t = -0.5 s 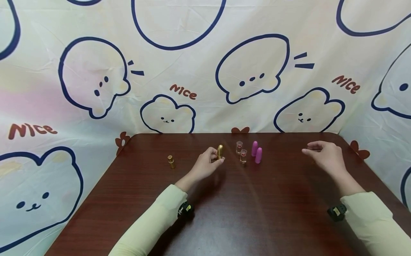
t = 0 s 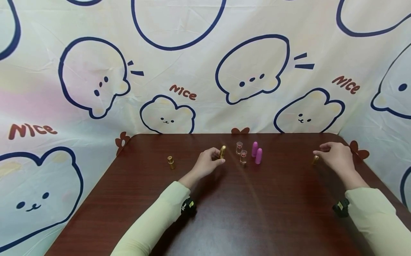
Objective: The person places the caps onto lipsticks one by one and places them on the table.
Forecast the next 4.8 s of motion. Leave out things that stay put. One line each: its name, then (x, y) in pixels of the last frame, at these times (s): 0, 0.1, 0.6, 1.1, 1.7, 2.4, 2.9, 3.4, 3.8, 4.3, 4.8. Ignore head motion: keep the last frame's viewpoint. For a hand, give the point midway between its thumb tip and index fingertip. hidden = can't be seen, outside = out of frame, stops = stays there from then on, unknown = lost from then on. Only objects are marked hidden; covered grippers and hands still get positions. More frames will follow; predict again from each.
gold lipstick cap: (315, 160) (315, 160) (316, 159) (315, 160) (310, 156) (293, 154) (286, 151) (279, 151) (274, 152) (266, 155) (260, 156)
left hand: (219, 158) (219, 157) (221, 157) (221, 161) (221, 161) (212, 166) (198, 172) (180, 175) (167, 170) (168, 164) (168, 165)
right hand: (314, 150) (314, 153) (310, 159) (310, 163) (305, 159) (290, 155) (284, 152) (275, 152) (271, 153) (262, 154) (257, 156)

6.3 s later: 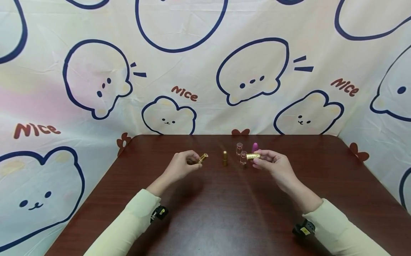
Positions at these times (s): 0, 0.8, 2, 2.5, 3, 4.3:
gold lipstick base: (202, 159) (217, 159) (224, 162) (225, 164) (225, 170) (216, 167)
gold lipstick cap: (253, 156) (246, 158) (237, 162) (237, 163) (235, 167) (216, 161)
left hand: (197, 163) (213, 162) (222, 164) (224, 166) (224, 171) (213, 168)
right hand: (250, 156) (242, 158) (233, 161) (234, 163) (232, 167) (240, 164)

